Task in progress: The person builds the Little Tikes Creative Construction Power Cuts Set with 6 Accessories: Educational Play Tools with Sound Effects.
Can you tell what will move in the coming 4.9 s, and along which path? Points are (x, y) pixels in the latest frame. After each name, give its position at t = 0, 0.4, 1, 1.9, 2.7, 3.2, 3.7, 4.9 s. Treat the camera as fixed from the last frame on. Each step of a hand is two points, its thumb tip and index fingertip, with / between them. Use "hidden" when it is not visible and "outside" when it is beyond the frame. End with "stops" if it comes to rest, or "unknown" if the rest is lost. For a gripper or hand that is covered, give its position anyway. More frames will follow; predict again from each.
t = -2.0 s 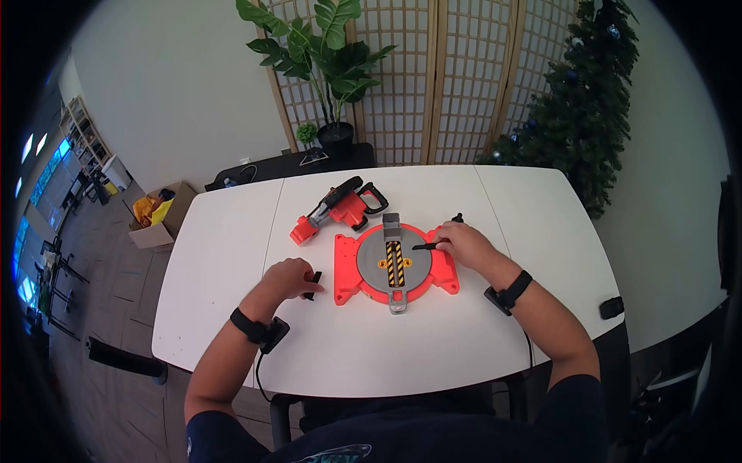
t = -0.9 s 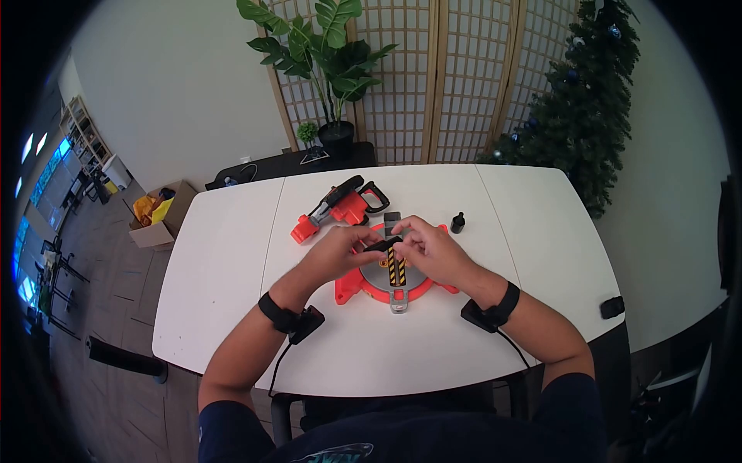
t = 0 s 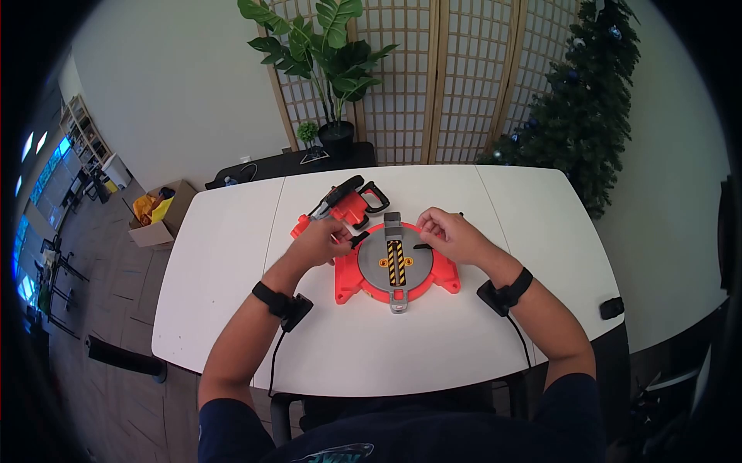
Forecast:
small black fence piece: (358, 238) (359, 246) (363, 249) (364, 252) (364, 250) (363, 252) stops
left hand: (349, 242)/(348, 239) (348, 244)/(346, 242) (353, 251)/(350, 243) (354, 255)/(348, 246) (354, 253)/(349, 245) (352, 253)/(352, 246) (355, 233)/(349, 223) (341, 204)/(329, 192)
right hand: (424, 233)/(422, 226) (436, 241)/(432, 239) stops

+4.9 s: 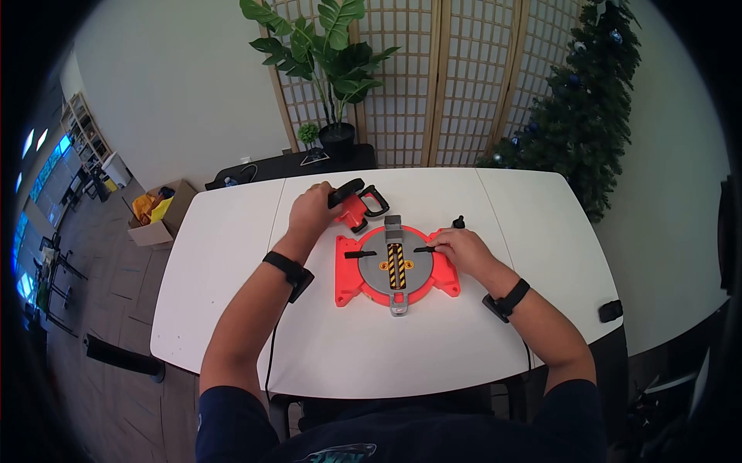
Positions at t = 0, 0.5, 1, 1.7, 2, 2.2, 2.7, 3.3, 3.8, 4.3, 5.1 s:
orange and black toy saw head: (347, 205) (345, 197) (372, 224) (383, 234) (393, 232) (397, 233) (402, 245) (392, 242) (387, 241) (390, 239) (387, 202)
small black fence piece: (425, 249) (430, 249) hidden hidden hidden hidden hidden hidden hidden hidden (390, 236)
left hand: (340, 206)/(329, 194) (333, 194)/(321, 184) (353, 217)/(347, 194) (365, 247)/(372, 222) (367, 258)/(359, 208) (352, 244)/(335, 208) (359, 268)/(347, 254) (356, 252)/(347, 247) (355, 250)/(345, 252) (358, 255)/(345, 245) (362, 224)/(358, 201)
right hand: (439, 245)/(432, 242) (436, 252)/(432, 244) (426, 222)/(413, 235) (436, 209)/(428, 244) (446, 210)/(442, 250) (459, 210)/(443, 249) (463, 215)/(460, 251) (447, 235)/(445, 249) (423, 245)/(429, 247) (430, 224)/(447, 240) (399, 186)/(421, 192)

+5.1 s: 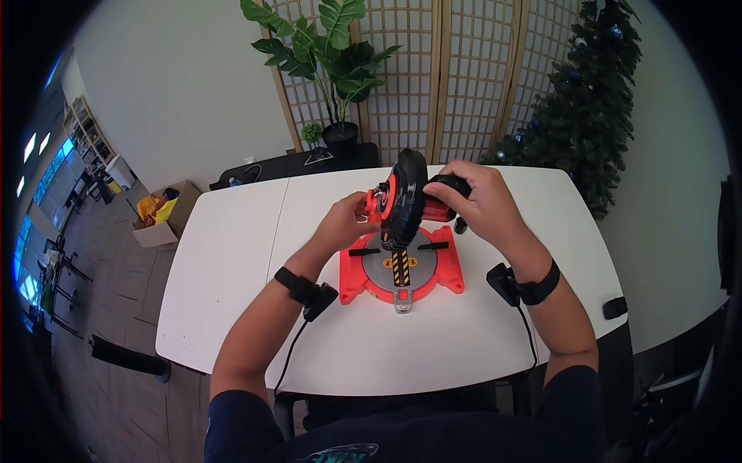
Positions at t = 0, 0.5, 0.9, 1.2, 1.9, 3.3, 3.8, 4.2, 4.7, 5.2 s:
orange and black toy saw head: (408, 201) (406, 195) (405, 195) (404, 194) (404, 197) (399, 205) (399, 210) (398, 211) (400, 215) (401, 219)
left hand: (379, 224)/(375, 202) (393, 218)/(391, 198) (395, 220)/(391, 200) (397, 225)/(395, 200) (397, 230)/(389, 197) (385, 227)/(380, 199) (382, 226)/(378, 201) (382, 224)/(379, 202) (381, 225)/(378, 202) (382, 251)/(361, 203)
right hand: (425, 185)/(445, 191) (414, 173)/(432, 168) (413, 178)/(428, 168) (411, 173)/(427, 165) (412, 177)/(426, 166) (407, 191)/(425, 184) (409, 204)/(429, 194) (409, 206)/(428, 196) (412, 213)/(430, 204) (415, 230)/(425, 215)

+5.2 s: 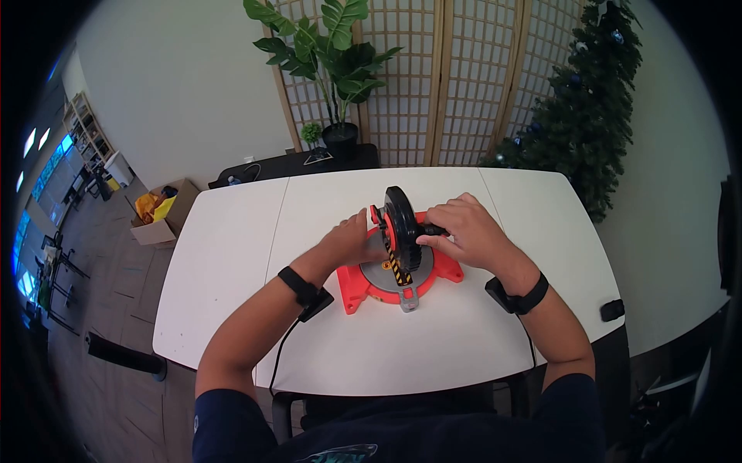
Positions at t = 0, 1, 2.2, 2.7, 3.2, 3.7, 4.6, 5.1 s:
orange and black toy saw head: (405, 228) (408, 244) (404, 217) (405, 223) (405, 221) (406, 216) stops
left hand: (384, 258)/(363, 209) (374, 293)/(360, 240) (373, 292)/(361, 242) (371, 295)/(358, 238) (359, 300)/(355, 241) (357, 288)/(356, 233) stops
right hand: (419, 240)/(429, 225) (425, 284)/(438, 262) (432, 213)/(440, 190) (448, 239)/(459, 180) (440, 277)/(427, 228) (436, 269)/(428, 227) (461, 225)/(470, 207) (457, 231)/(466, 215)

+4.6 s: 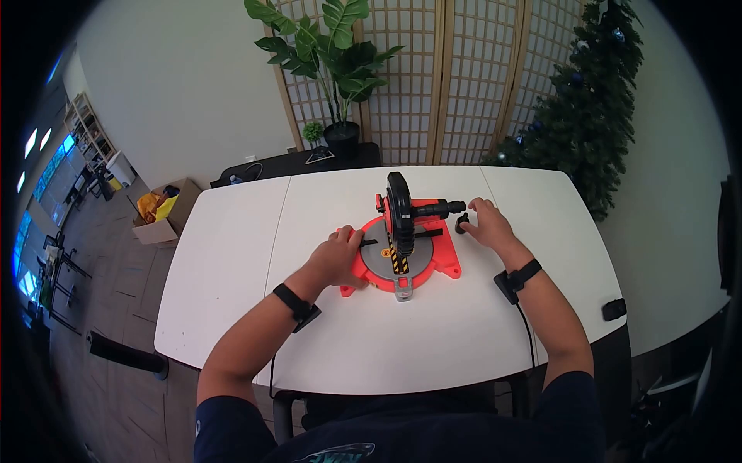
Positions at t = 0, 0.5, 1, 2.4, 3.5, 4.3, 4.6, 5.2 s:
orange and black toy saw head: (405, 213) (405, 213) (405, 213) (405, 213) (405, 206) (403, 200) stops
black screw knob: (461, 223) (461, 223) (465, 232) (408, 311) (413, 309) stops
left hand: (360, 284)/(358, 233) (362, 283)/(358, 234) (361, 283)/(359, 234) (362, 283)/(359, 231) (374, 283)/(390, 260) stops
right hand: (462, 223)/(471, 206) (459, 229)/(467, 213) (462, 235)/(470, 223) (401, 311)/(403, 314) (406, 307)/(406, 309) (405, 302)/(408, 308) (410, 292)/(410, 300) (411, 296)/(414, 291)

